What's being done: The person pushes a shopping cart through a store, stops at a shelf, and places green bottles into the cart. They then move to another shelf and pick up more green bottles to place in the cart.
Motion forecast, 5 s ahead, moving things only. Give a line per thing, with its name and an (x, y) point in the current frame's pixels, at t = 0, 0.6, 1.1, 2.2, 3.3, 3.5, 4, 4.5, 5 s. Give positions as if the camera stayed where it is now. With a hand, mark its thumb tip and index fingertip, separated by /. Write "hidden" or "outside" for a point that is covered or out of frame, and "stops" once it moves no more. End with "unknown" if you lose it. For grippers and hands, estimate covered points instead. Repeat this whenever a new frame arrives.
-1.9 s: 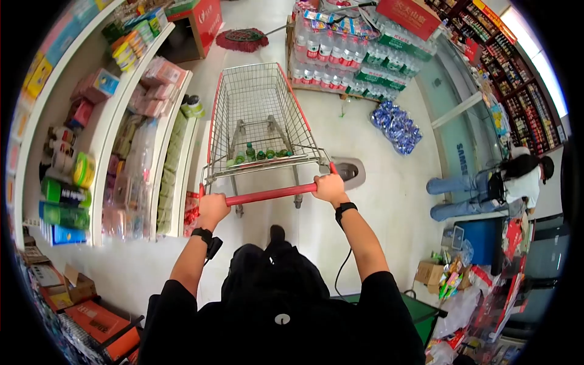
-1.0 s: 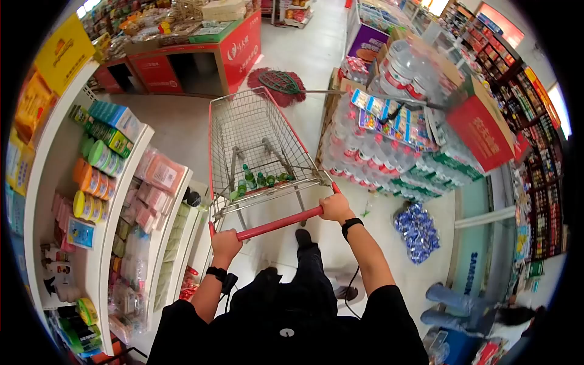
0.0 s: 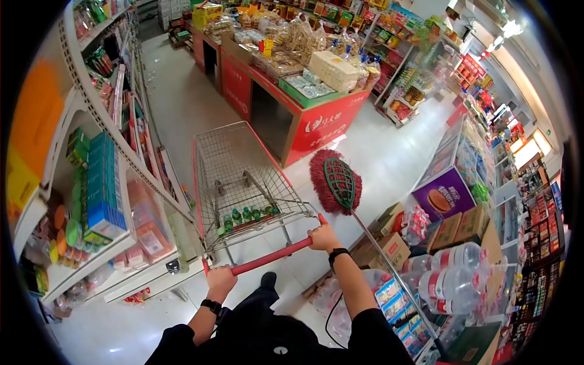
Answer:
wire shopping cart with red handle: (245, 190) (237, 116) (219, 81) (191, 43) (175, 29) (173, 28) (168, 24) (166, 22) (162, 20)
left hand: (232, 273)/(227, 274) (230, 177)/(224, 179) (216, 124)/(212, 125) (182, 65)/(180, 67) (166, 42)/(165, 43) (164, 40)/(163, 42) (160, 35)/(158, 37) (158, 31)/(157, 32) (157, 28)/(156, 29)
right hand: (309, 243)/(313, 240) (291, 149)/(293, 146) (265, 101)/(267, 100) (217, 50)/(218, 50) (192, 33)/(193, 33) (188, 31)/(189, 31) (180, 27)/(182, 26) (177, 23)/(178, 23) (173, 21)/(174, 21)

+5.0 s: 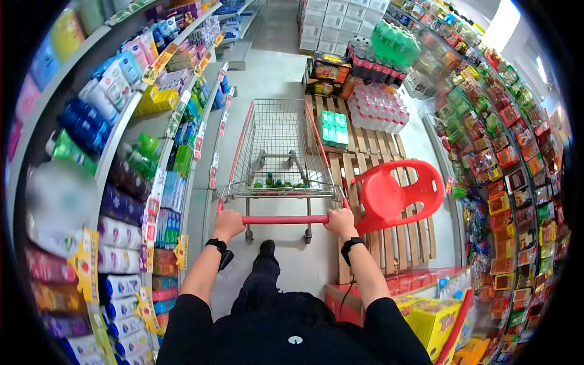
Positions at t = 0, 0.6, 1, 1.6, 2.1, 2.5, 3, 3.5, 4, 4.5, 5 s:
wire shopping cart with red handle: (281, 157) (279, 105) (274, 84) (278, 68) (276, 65) (275, 67) (276, 66) (276, 68) (279, 62) stops
green glass bottle with green cap: (269, 181) (269, 181) (269, 181) (269, 181) (269, 181) (269, 181) (260, 70) (263, 45) (253, 16) (226, 45) (215, 84)
left hand: (241, 224)/(236, 222) (244, 121)/(242, 120) (249, 84)/(247, 83) (251, 60)/(250, 60) (255, 53)/(253, 52) (255, 55)/(253, 53) (255, 53)/(253, 51) (254, 51)/(253, 52) (247, 29)/(241, 29) (235, 50)/(227, 51) (222, 87)/(213, 88)
right hand: (326, 220)/(331, 220) (312, 120)/(316, 120) (305, 84)/(308, 83) (296, 58)/(300, 57) (277, 33)/(279, 33) (266, 54)/(265, 55) (260, 72)/(257, 72) (263, 46)/(261, 46) (254, 13)/(252, 15) (227, 41)/(227, 42) (218, 86)/(215, 84)

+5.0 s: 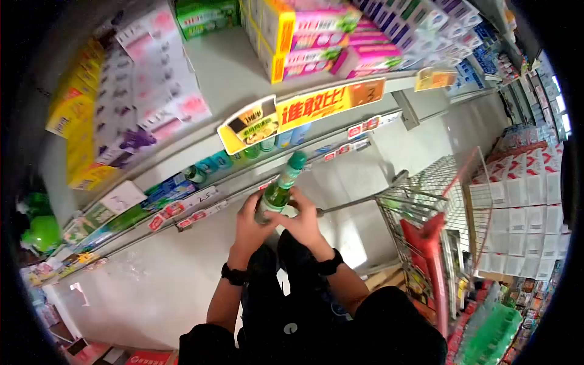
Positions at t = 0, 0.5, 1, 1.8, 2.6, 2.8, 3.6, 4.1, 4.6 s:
green glass bottle with green cap: (278, 191) (304, 146) (288, 133) (224, 211) (234, 221) (239, 221) (236, 220) (234, 221) (230, 222)
green glass bottle with green cap: (267, 143) (267, 143) (267, 143) (267, 130) (264, 118) (263, 118) (257, 110) (255, 103) (251, 100)
left hand: (280, 216)/(265, 191) (287, 184)/(277, 170) (282, 176)/(271, 161) (245, 231)/(226, 220) (249, 237)/(234, 227) stops
right hand: (269, 213)/(278, 190) (285, 185)/(296, 158) (279, 178)/(291, 153) (267, 156)/(269, 151) (268, 147)/(266, 141) (269, 148)/(266, 142) (265, 142)/(261, 131) (259, 124)/(254, 120) (255, 113)/(243, 114)

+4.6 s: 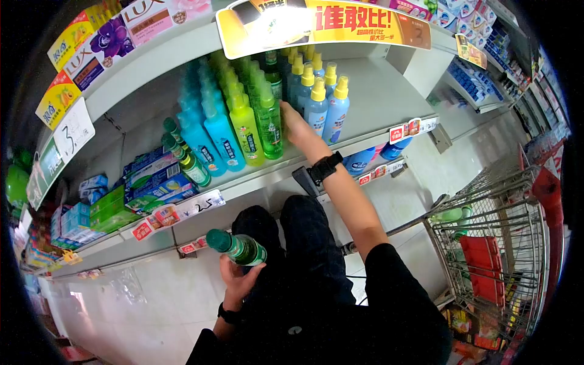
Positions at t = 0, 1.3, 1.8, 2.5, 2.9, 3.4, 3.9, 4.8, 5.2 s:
green glass bottle with green cap: (239, 248) (231, 273) (248, 216) (300, 120) (292, 115) (294, 111) (295, 114) (283, 96) (280, 89)
green glass bottle with green cap: (273, 78) (259, 59) (264, 59) stops
left hand: (264, 265)/(239, 246) (254, 282)/(228, 264) (268, 247)/(244, 229) (290, 167)/(280, 149) (283, 178)/(276, 166) (272, 121)/(257, 87) (271, 119)/(269, 82) stops
right hand: (277, 100)/(263, 105) (266, 83)/(248, 93) (297, 127)/(290, 115) (292, 147)/(308, 122) (288, 144)/(305, 121) (292, 153)/(310, 142) (287, 161)/(302, 136) (284, 136)/(279, 132) (282, 123)/(283, 115)

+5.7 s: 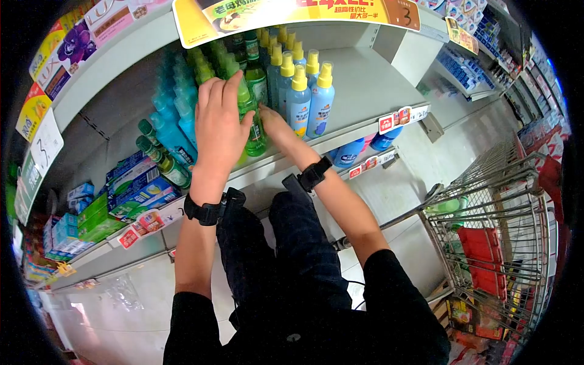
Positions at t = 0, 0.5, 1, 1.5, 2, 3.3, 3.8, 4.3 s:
green glass bottle with green cap: hidden hidden hidden hidden hidden (557, 221) (484, 249) (504, 241)
green glass bottle with green cap: hidden hidden hidden hidden hidden (560, 237) (489, 262) hidden
right hand: (259, 110)/(256, 106) (254, 101)/(242, 103) (251, 98)/(237, 102) (254, 93)/(242, 101) (429, 195)/(401, 181) (562, 189)/(554, 200) (475, 241)/(467, 254) (497, 236)/(492, 247)

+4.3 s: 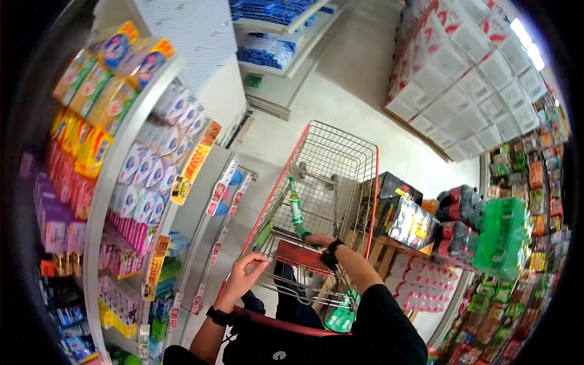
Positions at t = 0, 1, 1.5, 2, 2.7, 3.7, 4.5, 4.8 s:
green glass bottle with green cap: (312, 240) outside outside outside (170, 323) (195, 320) stops
green glass bottle with green cap: hidden hidden outside outside (172, 308) (171, 268) (168, 264) (168, 263)
left hand: (265, 264)/(266, 262) outside outside outside (186, 327)/(181, 319) (207, 319)/(202, 315) stops
right hand: (305, 239)/(308, 243) outside outside outside/(157, 362) (189, 316)/(174, 305) (177, 272)/(172, 260) (176, 266)/(170, 258) (179, 266)/(173, 259)

